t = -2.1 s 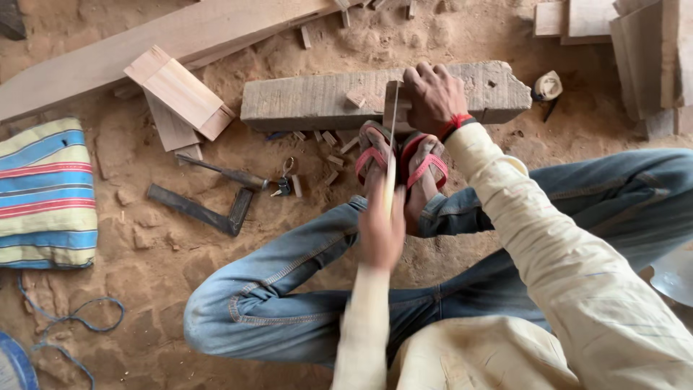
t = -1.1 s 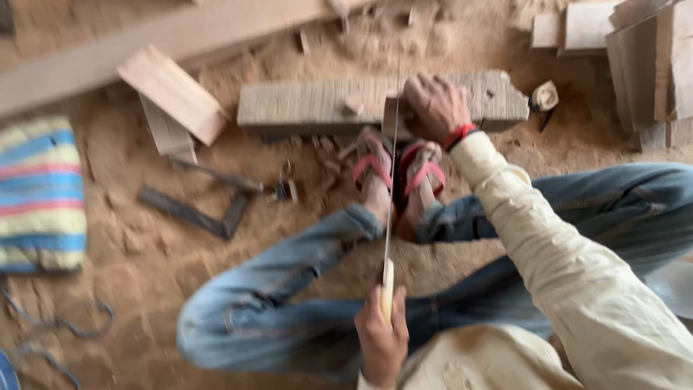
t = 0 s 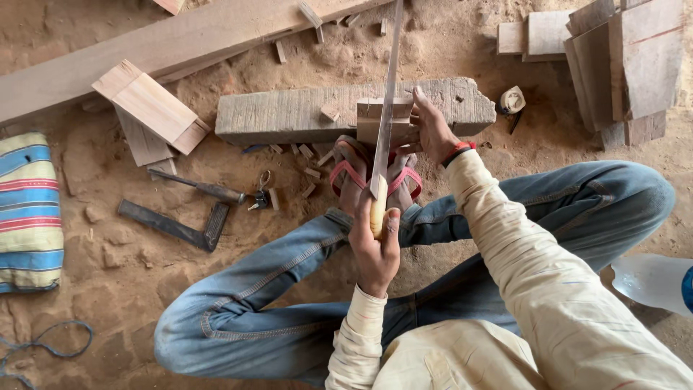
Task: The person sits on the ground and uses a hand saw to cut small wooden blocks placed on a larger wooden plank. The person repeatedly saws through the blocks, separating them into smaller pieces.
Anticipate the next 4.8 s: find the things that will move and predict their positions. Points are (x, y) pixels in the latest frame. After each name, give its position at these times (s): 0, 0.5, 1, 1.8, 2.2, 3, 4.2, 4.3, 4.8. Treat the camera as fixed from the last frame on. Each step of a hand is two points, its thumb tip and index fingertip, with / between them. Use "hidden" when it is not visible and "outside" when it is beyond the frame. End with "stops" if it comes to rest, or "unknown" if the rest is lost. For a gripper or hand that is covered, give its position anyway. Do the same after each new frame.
hand saw with pale yellow handle: (386, 130) (347, 137) (352, 139) (362, 133) (358, 138) (347, 142) (357, 188) (354, 181) (350, 179)
small wooden block with notched end: (383, 119) (363, 124) (356, 121) (348, 116) (344, 119) (334, 121) (347, 120) stops
left hand: (393, 213)/(375, 190) (363, 213)/(343, 192) (363, 216)/(345, 197) (374, 211)/(348, 185) (371, 213)/(351, 190) (357, 217)/(351, 209) (373, 281)/(360, 274) (370, 276)/(364, 274) (362, 271)/(349, 250)
right hand: (418, 91)/(395, 110) (388, 103)/(378, 109) (380, 99)/(367, 109) (376, 97)/(364, 101) (373, 100)/(361, 105) (370, 102)/(361, 103) (377, 100)/(367, 105) (377, 100)/(366, 105) (378, 99)/(364, 101)

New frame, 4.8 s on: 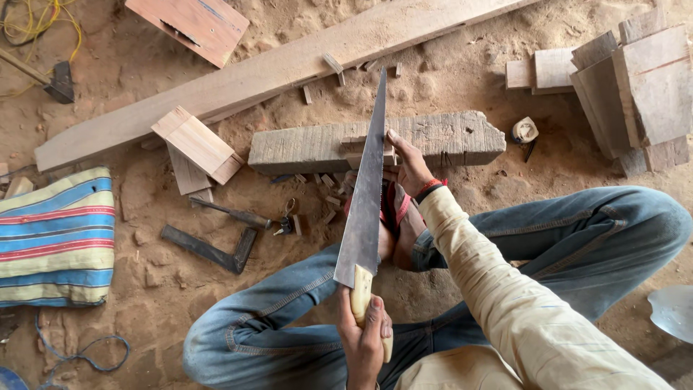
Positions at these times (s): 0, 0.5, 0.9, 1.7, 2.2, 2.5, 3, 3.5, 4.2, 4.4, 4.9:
hand saw with pale yellow handle: (366, 208) (369, 206) (368, 207) (369, 207) (370, 207) (370, 208) (370, 207) (468, 176) (354, 184) (356, 188) (374, 191)
left hand: (377, 298)/(366, 277) (390, 297)/(376, 279) (389, 296)/(371, 275) (390, 295)/(372, 278) (390, 295)/(373, 276) (389, 295)/(371, 271) (391, 295)/(374, 273) (458, 244)/(457, 225) (371, 271)/(351, 247) (368, 280)/(352, 254) (390, 272)/(369, 243)

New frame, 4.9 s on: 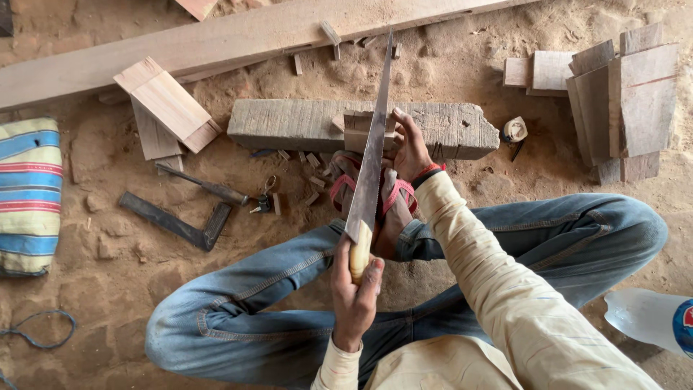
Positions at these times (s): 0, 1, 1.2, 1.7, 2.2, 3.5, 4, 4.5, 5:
hand saw with pale yellow handle: (369, 173) (372, 194) (377, 154) (366, 197) (379, 179) (364, 205) (387, 145) (393, 91) (388, 134)
left hand: (379, 259)/(359, 227) (383, 282)/(365, 263) (386, 224)/(365, 202) (373, 292)/(357, 280) (389, 263)/(370, 242) (369, 300)/(354, 283) (392, 214)/(379, 179) (402, 154)/(390, 139) (395, 190)/(386, 168)

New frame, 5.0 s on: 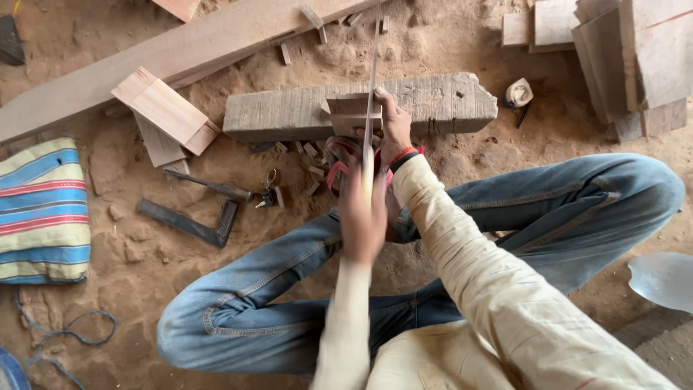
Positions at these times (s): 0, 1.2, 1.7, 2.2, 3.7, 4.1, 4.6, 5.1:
hand saw with pale yellow handle: (369, 119) (369, 140) (371, 205) (371, 200) (371, 122) (371, 204) (372, 181) (364, 200)
left hand: (382, 176)/(371, 154) (384, 209)/(376, 192) (386, 284)/(370, 272) (387, 282)/(376, 274) (380, 190)/(366, 163) (384, 293)/(367, 277) (386, 257)/(376, 242) (372, 307)/(356, 280)
right hand: (381, 90)/(372, 93) (385, 91)/(374, 100) (386, 92)/(378, 95) (387, 91)/(377, 100) (384, 92)/(375, 96) (388, 92)/(378, 98) (388, 93)/(378, 101) (416, 75)/(398, 93)

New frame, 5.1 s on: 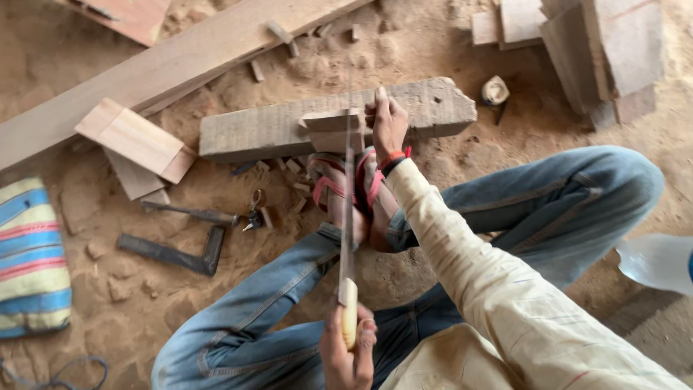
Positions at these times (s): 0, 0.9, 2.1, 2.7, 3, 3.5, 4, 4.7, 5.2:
hand saw with pale yellow handle: (348, 217) (357, 232) (360, 208) (360, 209) (354, 139) (362, 192) (365, 227) (356, 119) (354, 129)
left hand: (367, 324)/(348, 299) (375, 320)/(354, 301) (379, 290)/(366, 273) (381, 290)/(363, 269) (369, 204)/(365, 191) (380, 278)/(363, 259) (387, 318)/(364, 295) (378, 173)/(371, 160) (373, 188)/(357, 167)
right hand: (385, 85)/(369, 103) (402, 83)/(377, 101) (408, 79)/(382, 97) (404, 75)/(379, 100) (397, 71)/(377, 90) (398, 76)/(377, 95) (402, 81)/(381, 102) (402, 76)/(381, 99) (401, 72)/(379, 96)

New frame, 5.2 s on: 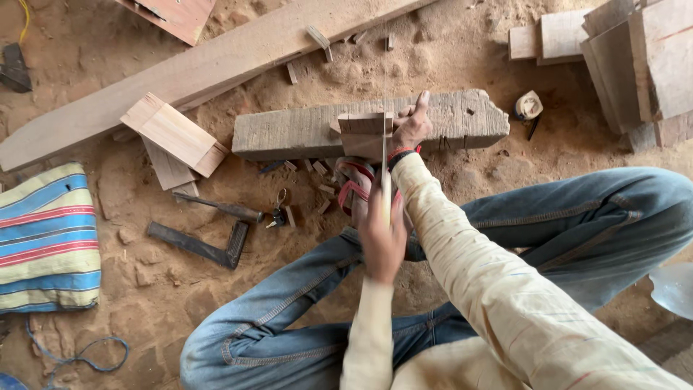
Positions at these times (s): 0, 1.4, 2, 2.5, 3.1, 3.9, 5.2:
hand saw with pale yellow handle: (384, 139) (291, 182) (372, 186) (361, 181) (378, 159) (382, 146) (378, 129)
small wooden block with notched end: (365, 133) (374, 70) (423, 114) (418, 112) (419, 114) (418, 116) (414, 110)
left hand: (399, 198)/(384, 176) (348, 285)/(323, 286) (387, 278)/(359, 256) (390, 273)/(361, 245) (395, 234)/(374, 211) (397, 224)/(386, 205) (388, 200)/(378, 179)
right hand: (432, 84)/(407, 106) (377, 70)/(391, 32) (393, 116)/(391, 82) (387, 118)/(389, 83) (400, 117)/(389, 96) (401, 115)/(391, 99) (393, 112)/(388, 93)

